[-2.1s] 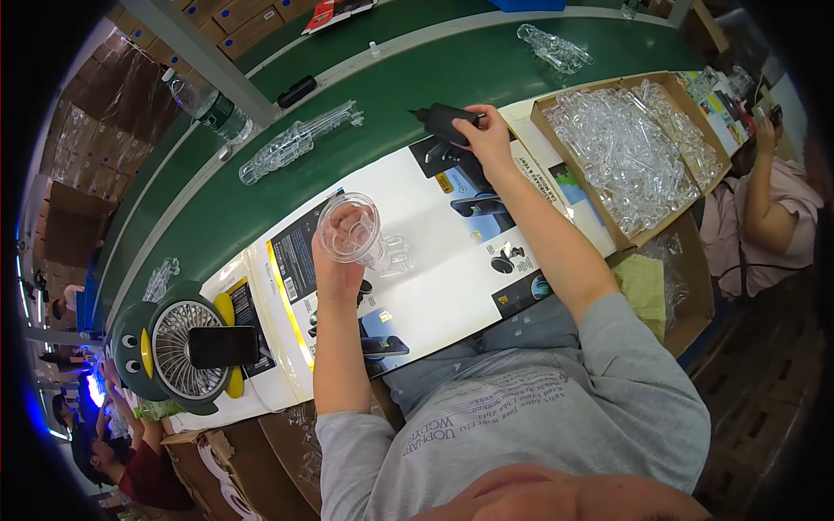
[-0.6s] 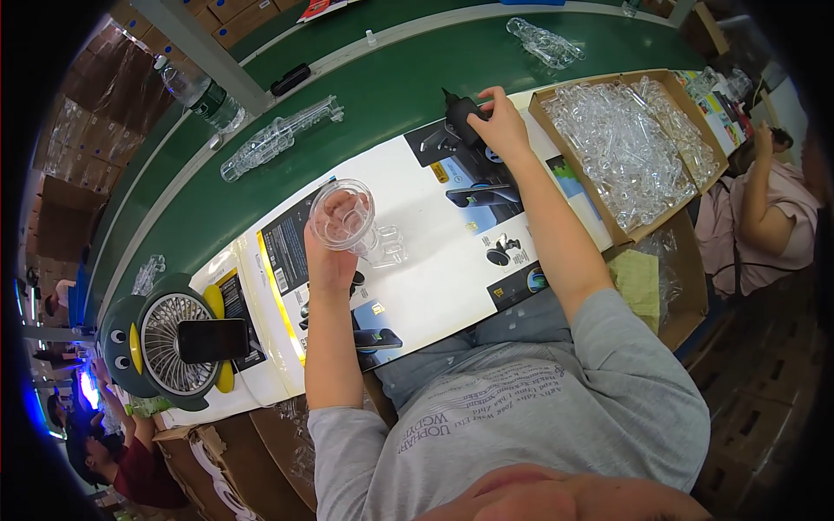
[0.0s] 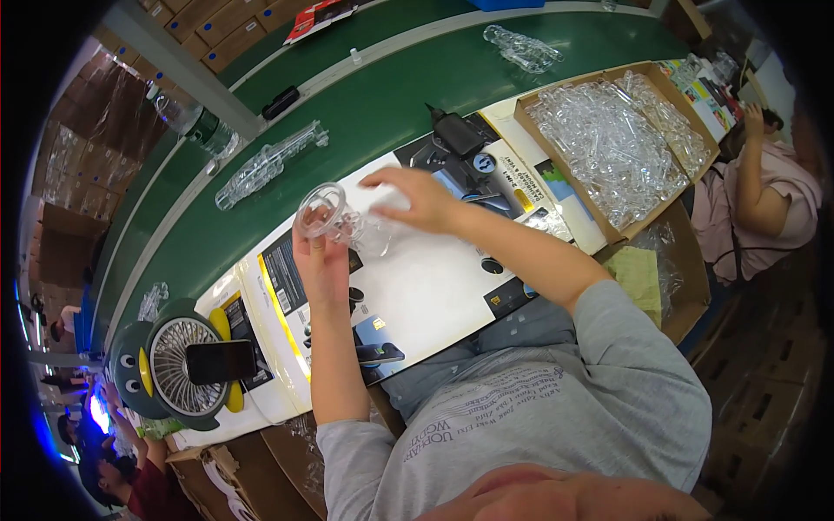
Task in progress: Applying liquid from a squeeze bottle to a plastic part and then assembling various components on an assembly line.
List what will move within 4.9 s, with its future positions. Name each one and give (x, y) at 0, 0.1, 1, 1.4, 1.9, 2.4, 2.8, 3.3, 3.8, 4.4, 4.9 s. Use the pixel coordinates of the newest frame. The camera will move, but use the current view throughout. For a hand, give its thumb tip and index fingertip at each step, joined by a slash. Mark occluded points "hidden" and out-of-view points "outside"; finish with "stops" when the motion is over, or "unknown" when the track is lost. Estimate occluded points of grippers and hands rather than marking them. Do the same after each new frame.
clear plastic legs part with round rim: (344, 224) (345, 224) (556, 37) (535, 40) (393, 137) (378, 291) (369, 241) (372, 251) (373, 251) (376, 245) (377, 245)
clear plastic figure torso: (524, 49) (524, 49) (526, 47) (500, 48) (346, 177) (310, 237) (274, 245) (269, 246) (269, 247) (275, 242) (311, 244)
left hand: (316, 232)/(313, 207) (320, 234)/(311, 207) (365, 214)/(362, 207) (375, 207)/(376, 206) (337, 212)/(344, 199) (283, 224)/(312, 205) (248, 245)/(269, 214) (242, 248)/(259, 212) (242, 249)/(257, 212) (247, 244)/(261, 214) (267, 282)/(230, 212)
right hand: (376, 212)/(372, 185) (365, 246)/(353, 206) (535, 42)/(535, 46) (506, 38)/(508, 47) (400, 182)/(400, 169) (404, 267)/(372, 265) (389, 260)/(378, 235) (386, 257)/(384, 257) (388, 257)/(384, 256) (392, 256)/(386, 251) (391, 267)/(369, 226)

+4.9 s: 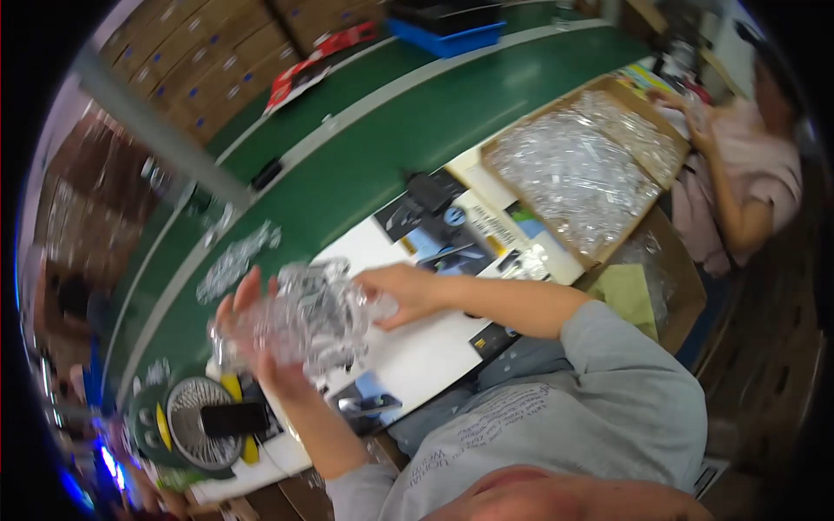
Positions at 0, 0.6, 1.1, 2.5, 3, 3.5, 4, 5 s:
black squeeze bottle: (427, 193) (427, 193) (427, 193) (427, 193) (427, 193) (427, 193) (427, 193) (410, 202)
clear plastic legs part with round rim: (362, 307) (367, 333) (369, 334) (412, 128) (402, 135) (365, 167) stops
clear plastic figure torso: (289, 326) (320, 366) (320, 378) (459, 103) (441, 104) (419, 118) stops
left hand: (266, 349)/(229, 289) (274, 405)/(237, 339) (274, 407)/(235, 345) (344, 276)/(338, 271) (346, 276)/(340, 270) (340, 273)/(341, 269) (399, 476)/(400, 479) (372, 464)/(352, 455)
right hand: (379, 325)/(354, 290) (378, 349)/(359, 320) (381, 349)/(367, 323) (413, 102)/(416, 110) (410, 114)/(413, 119) (410, 191)/(407, 191) (405, 197)/(400, 199) (398, 208)/(400, 192)

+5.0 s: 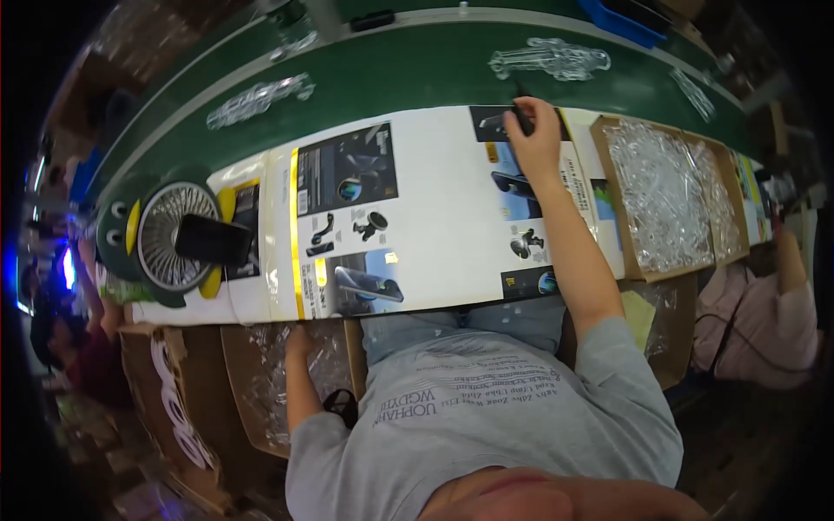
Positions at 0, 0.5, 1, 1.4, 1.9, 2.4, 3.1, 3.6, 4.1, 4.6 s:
black squeeze bottle: (524, 117) (529, 114) (567, 96) (560, 58) (549, 53) (525, 99) (511, 113) (514, 110) (518, 108) (521, 106)
clear plastic legs part with round rim: hidden (307, 363) (335, 269) (399, 161) (405, 166) (420, 165) (410, 167) stops
left hand: (321, 343)/(307, 325) (287, 384)/(285, 353) (287, 270)/(272, 197) (371, 134)/(374, 98) (400, 156)/(403, 128) (445, 180)/(426, 139) (438, 183)/(408, 137) stops
right hand: (509, 115)/(520, 103) (529, 130)/(543, 102) (581, 95)/(587, 94) (593, 44)/(587, 45) (575, 38)/(577, 24) (560, 58)/(558, 33) (528, 70)/(532, 48) unknown

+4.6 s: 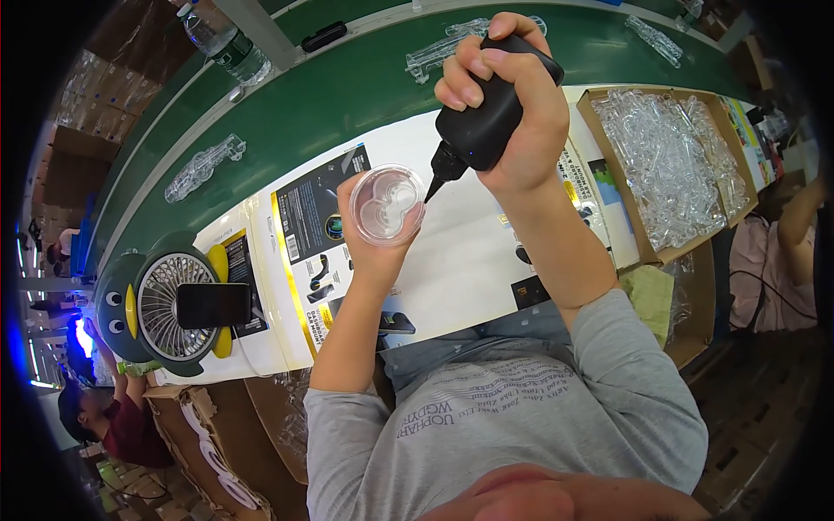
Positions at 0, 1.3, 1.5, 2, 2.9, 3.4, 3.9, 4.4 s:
black squeeze bottle: (491, 112) (504, 97) (505, 94) (507, 91) (509, 91) (507, 92) (505, 94) (502, 100)
clear plastic legs part with round rim: (388, 206) (400, 208) (404, 209) (411, 210) (424, 219) (427, 224) (422, 230) (427, 248)
left hand: (419, 208)/(375, 174) (430, 221)/(394, 178) (432, 225)/(392, 180) (433, 233)/(397, 182) (430, 245)/(412, 189) (416, 232)/(403, 188) (403, 226)/(407, 192) (410, 239)/(424, 208)
right hand: (499, 59)/(497, 34) (516, 36)/(521, 19) (512, 32)/(517, 20) (515, 29)/(523, 17) (518, 28)/(524, 17) unknown

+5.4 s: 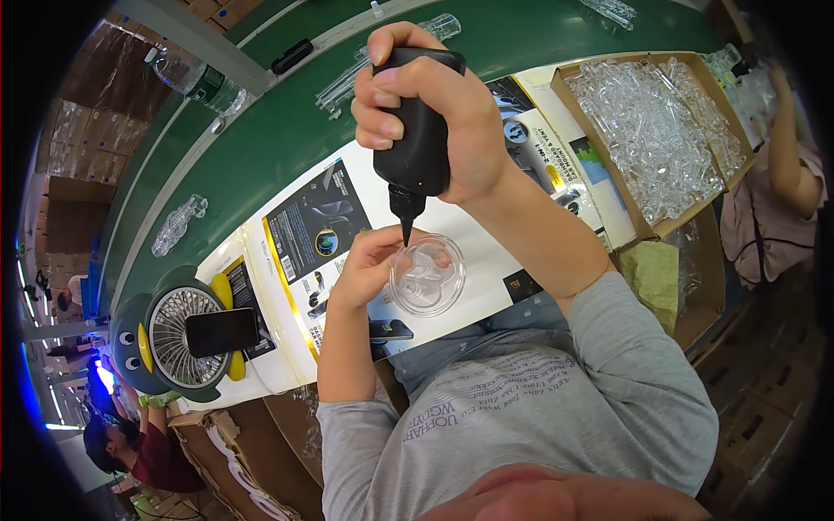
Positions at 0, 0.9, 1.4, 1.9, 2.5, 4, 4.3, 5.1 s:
black squeeze bottle: (416, 130) (410, 134) (434, 61) (502, 71) (454, 99) (460, 106) stops
clear plastic legs part with round rim: (426, 274) (433, 266) (416, 240) (390, 210) hidden (386, 191) (391, 190) (378, 187)
left hand: (410, 262)/(430, 239) (415, 272)/(414, 234) (401, 252)/(397, 210) (367, 221)/(366, 185) unknown
right hand: (390, 79)/(381, 58) (384, 82)/(375, 61) (463, 9)/(459, 8) (467, 69)/(502, 39) (452, 118)/(468, 96) (419, 148)/(430, 139) (447, 137)/(449, 130) (447, 133)/(455, 125)

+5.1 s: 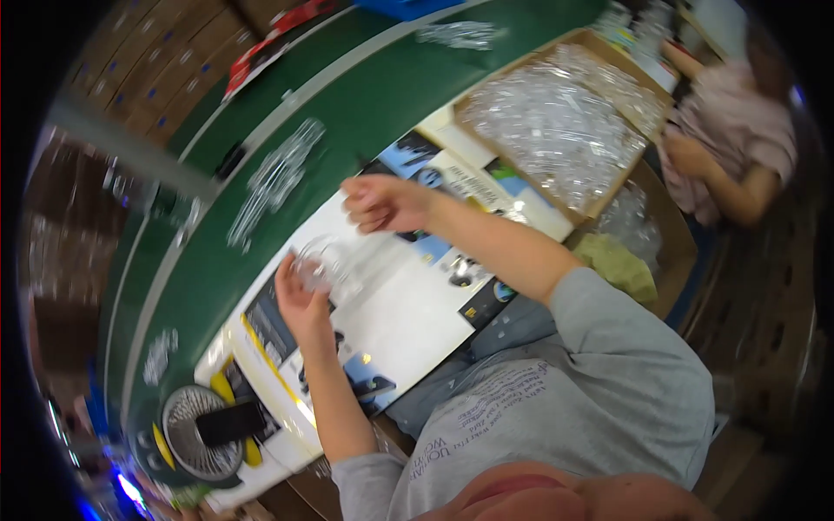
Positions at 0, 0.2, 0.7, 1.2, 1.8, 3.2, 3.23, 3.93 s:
clear plastic legs part with round rim: (328, 267) (324, 268) (317, 269) (321, 270) (321, 269) (313, 116) (315, 93) (458, 28)
left hand: (328, 287)/(293, 255) (318, 284)/(293, 259) (312, 275)/(297, 258) (314, 276)/(299, 259) (314, 275)/(299, 258) (296, 279)/(289, 267) (300, 276)/(297, 266) (312, 269)/(321, 269)
right hand: (365, 206)/(372, 196) (351, 207)/(378, 197) (346, 179)/(358, 188) (343, 196)/(345, 202) (346, 187)/(345, 195) (295, 151)/(295, 148) (298, 125)/(301, 125) (433, 27)/(444, 38)

